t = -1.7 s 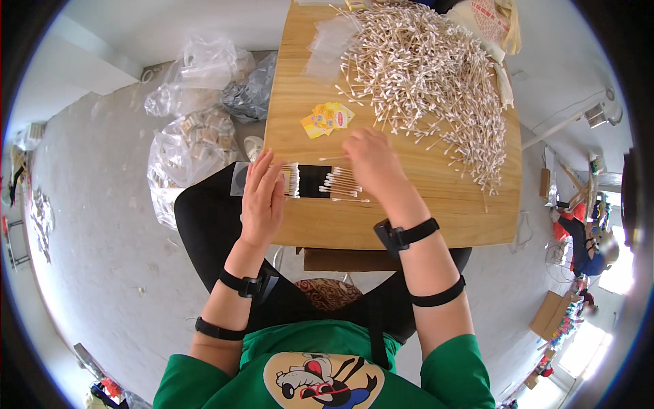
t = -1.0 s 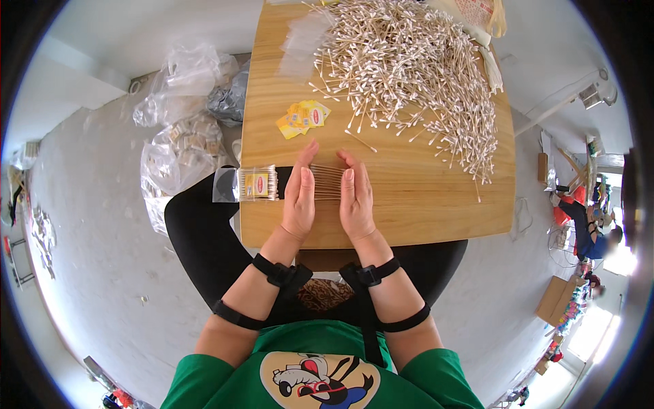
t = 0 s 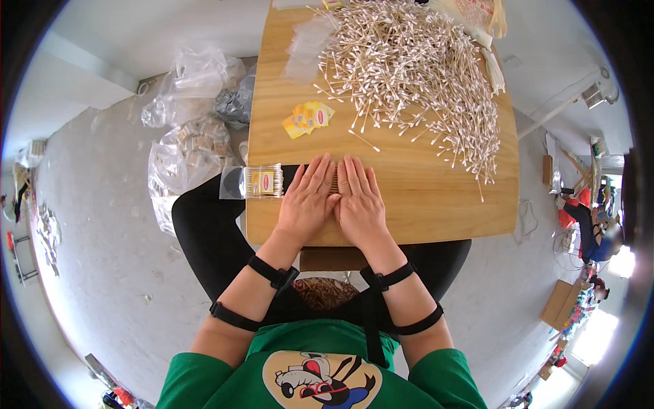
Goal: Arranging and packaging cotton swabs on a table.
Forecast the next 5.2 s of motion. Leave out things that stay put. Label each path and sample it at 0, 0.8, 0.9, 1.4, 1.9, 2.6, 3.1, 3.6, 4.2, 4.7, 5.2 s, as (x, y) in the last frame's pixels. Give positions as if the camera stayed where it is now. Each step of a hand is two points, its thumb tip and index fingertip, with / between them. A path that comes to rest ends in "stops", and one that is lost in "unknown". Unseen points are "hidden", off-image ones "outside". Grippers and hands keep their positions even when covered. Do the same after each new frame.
small row of cotton swabs: (334, 182) (305, 184) (303, 186) (293, 185) (291, 183) (327, 177) (330, 175) (330, 175) (316, 181) (291, 184) (285, 182)
left hand: (336, 195)/(332, 163) (255, 173)/(254, 147) (253, 172)/(253, 146) (229, 171)/(238, 145) (264, 175)/(261, 150) (258, 205)/(251, 152) (262, 203)/(266, 161) (267, 197)/(268, 162) (256, 180)/(253, 154) stops
right hand: (339, 196)/(343, 164) (316, 197)/(318, 165) (315, 199)/(314, 167) (304, 201)/(308, 170) (301, 199)/(306, 169) (334, 195)/(339, 163) (278, 188)/(286, 151) (271, 190)/(284, 152) (328, 196)/(331, 164) (305, 196)/(297, 168) (296, 193)/(295, 164)

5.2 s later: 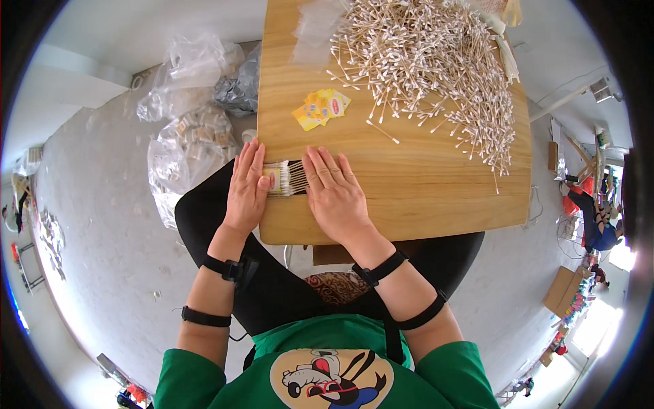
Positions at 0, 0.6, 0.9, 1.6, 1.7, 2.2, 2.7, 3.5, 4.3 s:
small row of cotton swabs: (298, 177) (304, 176) (303, 177) (386, 148) stops
thick bundle of cotton swabs: (275, 179) (276, 177) (276, 176) (275, 173) (272, 175) (272, 175) (278, 175) (280, 174) (301, 176)
yellow label card with white back: (272, 180) (273, 178) (274, 176) (272, 175) (271, 176) (275, 176) (279, 175) (283, 174) (304, 176)
left hand: (268, 173)/(262, 143) (269, 172)/(263, 142) (269, 172)/(263, 141) (267, 168)/(256, 140) (260, 170)/(250, 146) (248, 174)/(250, 164) (253, 172)/(260, 164) (246, 172)/(256, 165) (298, 189)/(291, 161)
right hand: (310, 187)/(308, 157) (320, 184)/(321, 156) (314, 194)/(312, 163) (344, 176)/(352, 141) (315, 191)/(320, 153) (285, 192)/(288, 154) (287, 192)/(289, 155) (300, 187)/(295, 156) (314, 192)/(310, 159)

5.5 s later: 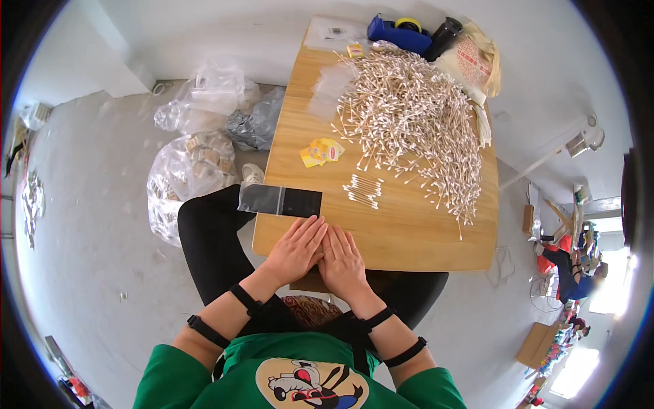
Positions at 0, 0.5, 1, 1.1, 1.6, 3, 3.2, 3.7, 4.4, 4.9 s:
thick bundle of cotton swabs: (320, 248) (319, 252) (319, 254) (318, 254) (318, 254) (318, 252) (322, 238) (338, 221) (344, 220) (344, 220)
yellow label card with white back: hidden hidden hidden hidden hidden (318, 247) (326, 242) (346, 232) (374, 217) (397, 225)
left hand: (321, 252)/(325, 223) (314, 259)/(325, 235) (306, 268)/(309, 248) (304, 269)/(298, 256) (301, 250)/(311, 246) (294, 243)/(316, 252) (304, 248)/(315, 253) (326, 256)/(330, 224) (326, 260)/(329, 227) (315, 253)/(321, 225)
right hand: (323, 255)/(326, 229) (327, 264)/(324, 243) (324, 261)/(322, 240) (324, 262)/(321, 241) (325, 261)/(321, 240) (324, 258)/(320, 241) (328, 239)/(328, 233) (332, 226)/(333, 225) (367, 220)/(375, 221) (402, 218)/(400, 225)

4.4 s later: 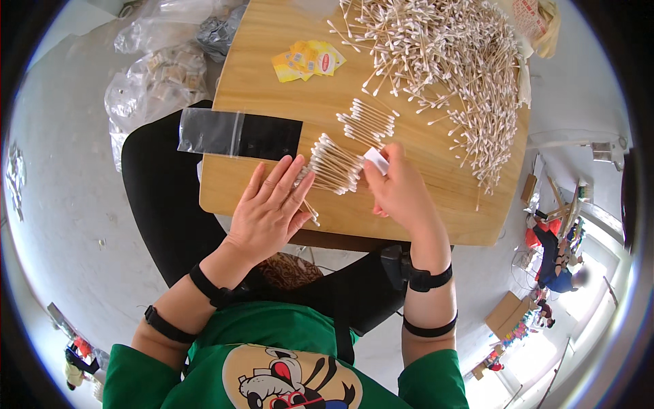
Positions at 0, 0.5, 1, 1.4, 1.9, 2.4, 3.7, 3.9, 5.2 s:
yellow label card with white back: (376, 161) (406, 175) (399, 173) stops
single cotton swab: hidden hidden hidden (321, 178) (329, 192) (322, 259) (400, 159) stops
left hand: (305, 213)/(311, 171) (289, 206)/(298, 168) (301, 204)/(298, 174) (305, 200)/(298, 171) (312, 188)/(314, 179) (310, 252)/(311, 251) (300, 209)/(300, 205) (302, 208)/(298, 204) (312, 264)/(316, 258)
right hand: (367, 166)/(378, 166) (416, 169)/(410, 176) (385, 179)/(391, 177) (343, 173)/(346, 172) (342, 205)/(347, 204) (331, 264)/(330, 264) (341, 179)/(344, 179) (338, 178)/(341, 179) (327, 270)/(328, 267)

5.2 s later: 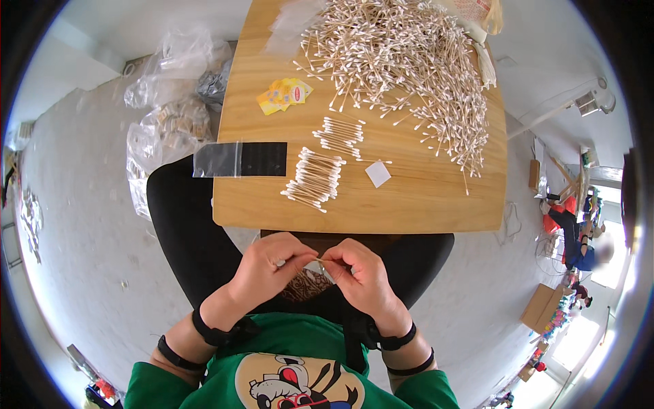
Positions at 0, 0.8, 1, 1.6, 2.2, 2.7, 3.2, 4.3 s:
small row of cotton swabs: (340, 137) (340, 137) (340, 137) (340, 137) (340, 137) (340, 137) (345, 111) (344, 110)
thick bundle of cotton swabs: (316, 177) (316, 177) (316, 177) (316, 177) (319, 172) (320, 168) (332, 142) (326, 135)
yellow label card with white back: (378, 174) (378, 174) (378, 174) (378, 174) (378, 174) (376, 174) (377, 174) (339, 190)
single cotton swab: (319, 260) (319, 271) (320, 269) (380, 157) (389, 148) stops
left hand: (309, 258)/(312, 251) (308, 273)/(303, 267) (313, 272)/(310, 266) (303, 238)/(313, 217) (306, 220)/(320, 197) (313, 210)/(326, 177) (321, 178)/(331, 138) (298, 179)/(299, 156)
right hand: (324, 263)/(325, 260) (332, 272)/(334, 271) (326, 271)/(328, 267) (372, 190)/(378, 182) (356, 185)/(358, 182) (374, 178)/(380, 170) (377, 193)/(383, 184) (334, 216)/(340, 189)

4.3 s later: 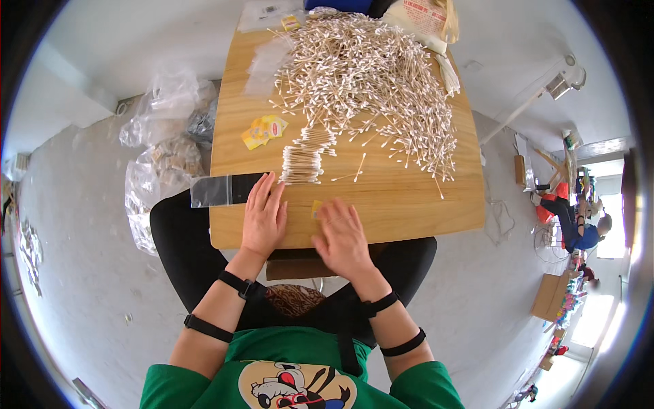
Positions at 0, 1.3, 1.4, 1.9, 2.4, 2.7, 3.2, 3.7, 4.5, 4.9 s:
yellow label card with white back: (319, 210) (390, 191) stops
left hand: (283, 204)/(282, 184) (289, 189)/(293, 176) (290, 188)/(292, 177) (269, 191)/(272, 182) (290, 186)/(290, 179) (290, 206)/(288, 199) (286, 184)/(285, 179) (283, 190)/(281, 185) (284, 195)/(284, 191) (277, 195)/(276, 192)
right hand: (319, 235)/(321, 209) (315, 211)/(317, 208) (311, 215)/(315, 205) (296, 234)/(296, 203) (320, 194)/(322, 186) (322, 199)/(323, 194) (318, 193)/(318, 188) (313, 196)/(314, 193) (323, 200)/(324, 199) (322, 204)/(323, 203)

